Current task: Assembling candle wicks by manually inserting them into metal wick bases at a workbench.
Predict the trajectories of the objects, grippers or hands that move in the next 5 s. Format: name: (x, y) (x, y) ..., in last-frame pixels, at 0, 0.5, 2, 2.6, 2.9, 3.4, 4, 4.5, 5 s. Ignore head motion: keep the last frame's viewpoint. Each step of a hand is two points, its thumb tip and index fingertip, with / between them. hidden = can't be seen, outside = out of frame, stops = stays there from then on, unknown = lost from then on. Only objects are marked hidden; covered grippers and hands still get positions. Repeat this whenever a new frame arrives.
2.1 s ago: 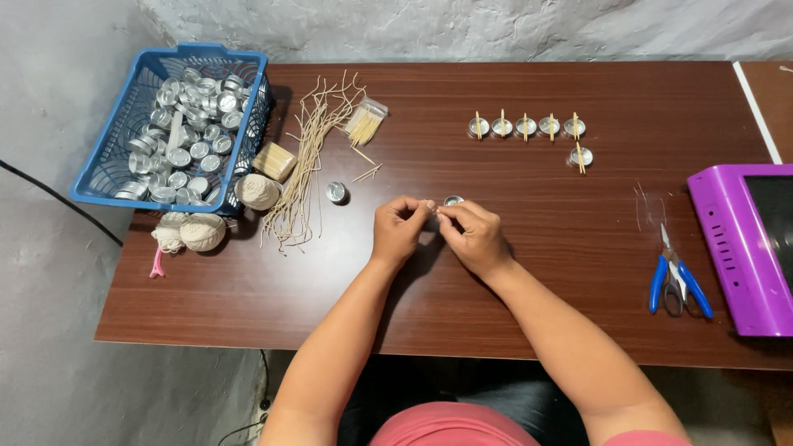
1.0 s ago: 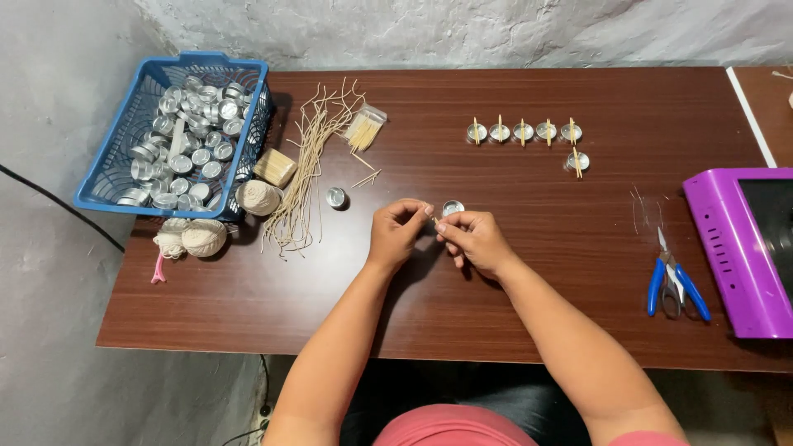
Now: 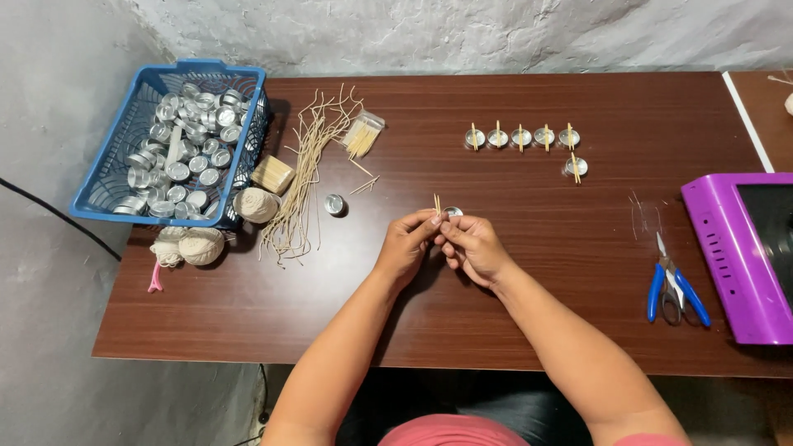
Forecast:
pair of wooden toothpicks with wick: (437, 207) (437, 211) (452, 221) (448, 226) (448, 228) (448, 231) (452, 232) (450, 226) (449, 219)
left hand: (444, 216)/(448, 213) (438, 219)/(440, 217) (450, 227)/(454, 223) (447, 232)/(448, 227) (445, 240)/(446, 235) (447, 237)/(450, 231) (452, 235)/(456, 234) (451, 231)/(455, 231) (446, 228)/(451, 231)
right hand: (440, 221)/(441, 232) (450, 220)/(450, 213) (455, 209)/(452, 213) (446, 218)/(446, 219) (446, 225)/(444, 225) (450, 221)/(449, 222) (452, 218)/(452, 230) (449, 215)/(451, 224) (634, 209)/(637, 208)

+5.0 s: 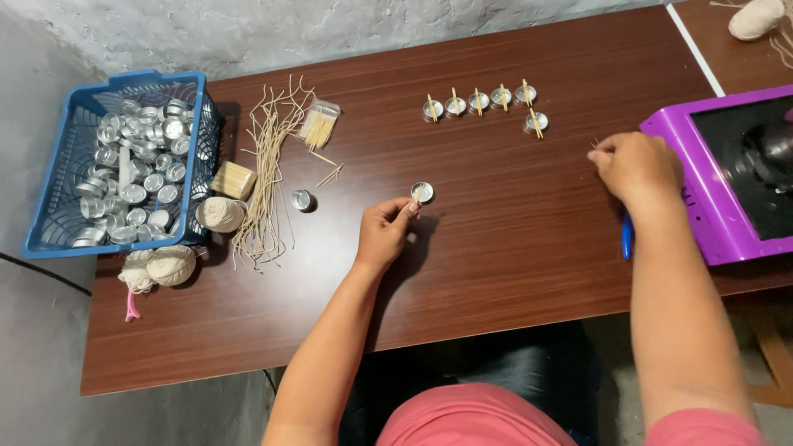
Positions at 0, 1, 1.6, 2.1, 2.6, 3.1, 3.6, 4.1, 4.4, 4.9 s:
pair of wooden toothpicks with wick: (416, 196) (414, 194) (412, 195) (411, 195) (411, 196) (407, 194) (431, 211) stops
thin wire piece: hidden hidden (610, 160) (611, 152) (477, 176) (479, 179) (438, 210) hidden hidden hidden
left hand: (414, 205)/(420, 207) (411, 204)/(418, 207) (410, 204)/(418, 204) (409, 203)/(416, 204) (412, 206)/(417, 204) (406, 202)/(411, 201) (426, 218)/(431, 217) stops
right hand: (594, 154)/(597, 153) (608, 158)/(618, 164) (620, 155)/(617, 162) (623, 144)/(615, 148) (477, 173)/(468, 167) (481, 177)/(475, 175) (442, 205)/(434, 196) (438, 225)/(427, 215) (441, 209)/(432, 215) (434, 220)/(426, 213)

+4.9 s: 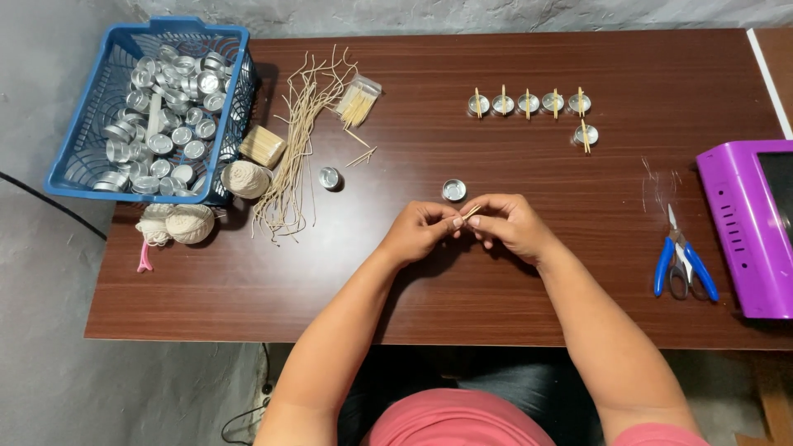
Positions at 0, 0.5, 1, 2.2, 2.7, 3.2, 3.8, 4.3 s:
pair of wooden toothpicks with wick: (468, 214) (466, 211) (462, 211) (457, 213) (455, 205) (453, 214) (475, 227) (470, 208)
left hand: (462, 220)/(467, 221) (461, 218)/(465, 219) (454, 220)/(458, 220) (449, 226)/(457, 210) (454, 213)/(455, 200) (450, 217)/(456, 207) (456, 228)/(466, 225) (456, 212)/(463, 206)

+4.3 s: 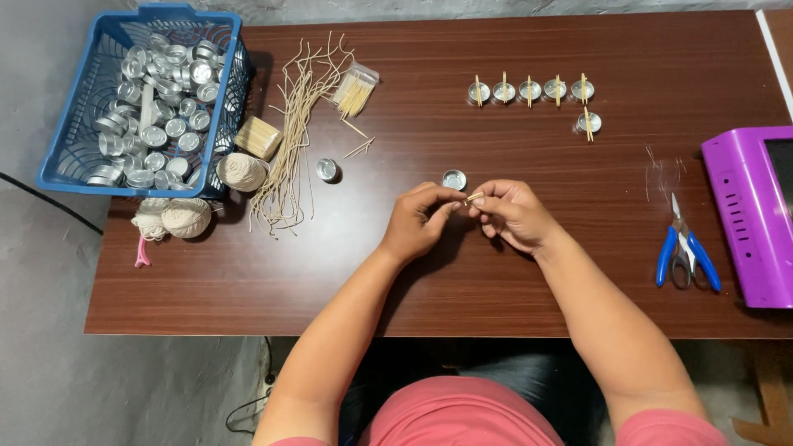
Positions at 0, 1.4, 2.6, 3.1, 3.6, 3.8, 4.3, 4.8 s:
pair of wooden toothpicks with wick: (472, 198) (467, 203) (464, 209) (465, 207) (460, 210) (462, 207) (458, 207) (464, 198)
left hand: (458, 203)/(465, 197) (454, 208)/(463, 194) (450, 211)/(447, 210) (445, 212)/(445, 211) (448, 215)/(445, 212) (450, 213)/(444, 208) (456, 206)/(439, 200) (455, 202)/(439, 196)
right hand: (474, 199)/(472, 199) (471, 203)/(469, 196) (468, 206)/(467, 208) (472, 204)/(468, 208) (462, 208)/(461, 207) (468, 203)/(465, 205) (467, 207)/(461, 206) (465, 206)/(455, 193)

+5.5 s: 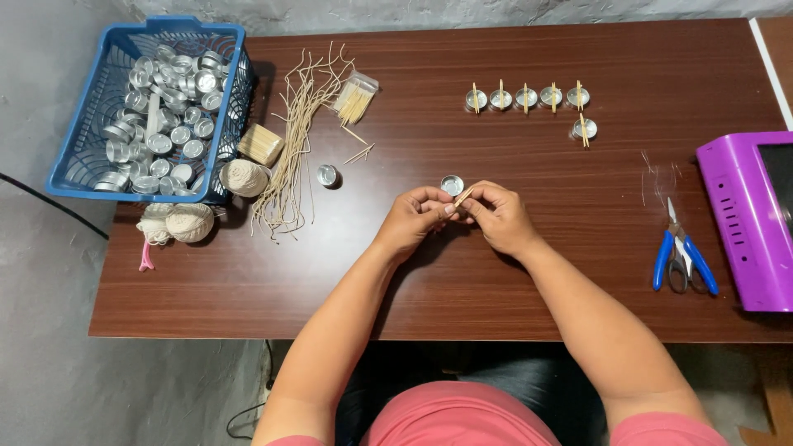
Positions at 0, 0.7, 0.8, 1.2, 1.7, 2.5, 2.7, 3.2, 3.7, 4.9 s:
pair of wooden toothpicks with wick: (461, 198) (460, 198) (459, 196) (454, 192) (453, 191) (459, 182) (455, 184) (454, 184) (454, 186) (521, 149)
small round metal candle cup: (451, 186) (451, 186) (451, 186) (451, 186) (451, 186) (451, 186) (451, 186) (451, 186) (451, 186) (525, 146)
left hand: (457, 208)/(453, 199) (460, 211)/(460, 208) (459, 209)/(461, 206) (455, 206)/(456, 203) (455, 204)/(455, 203) (433, 196)/(431, 181) (443, 207)/(434, 183) (446, 206)/(439, 186) (448, 203)/(438, 180) (506, 156)/(503, 148)
right hand: (461, 199)/(460, 206) (464, 199)/(460, 203) (464, 198)/(461, 203) (464, 198)/(463, 198) (475, 190)/(473, 192) (467, 202)/(465, 210) (463, 202)/(461, 209) (460, 201)/(460, 208) (486, 190)/(478, 175) (490, 194)/(488, 187)

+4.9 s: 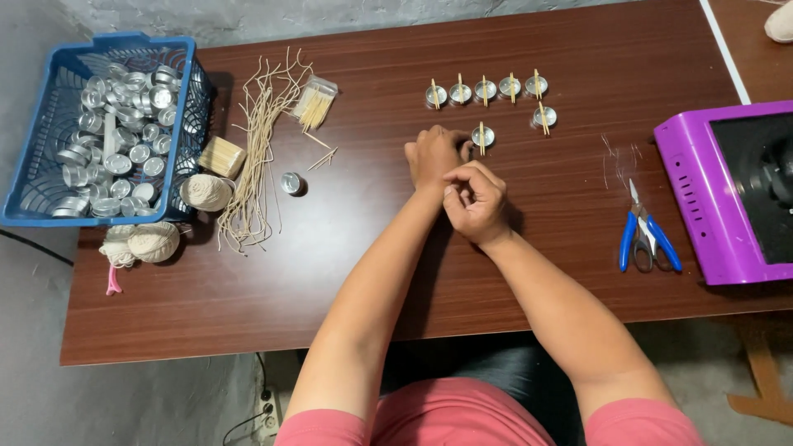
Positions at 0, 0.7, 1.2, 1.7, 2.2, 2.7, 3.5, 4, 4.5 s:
pair of wooden toothpicks with wick: (482, 139) (504, 134) (510, 128) (515, 124) (504, 121) stops
small round metal candle cup: (483, 136) (504, 130) (511, 126) (516, 122) (504, 119) stops
thin wire piece: hidden hidden hidden hidden (500, 162) (477, 149) (563, 170) stops
left hand: (468, 147)/(465, 140) (495, 146)/(490, 130) (503, 140)/(497, 126) (507, 135)/(502, 123) (478, 144)/(483, 133) (421, 197)/(424, 187) (431, 196)/(434, 188) (397, 180)/(396, 176) (329, 162)/(325, 163)
right hand: (449, 187)/(445, 180) (444, 190)/(441, 184) (443, 191)/(439, 185) (448, 186)/(444, 182) (534, 137)/(520, 134) (480, 173)/(474, 155) (575, 179)/(563, 170) (568, 202)/(566, 181) (556, 200)/(558, 182)

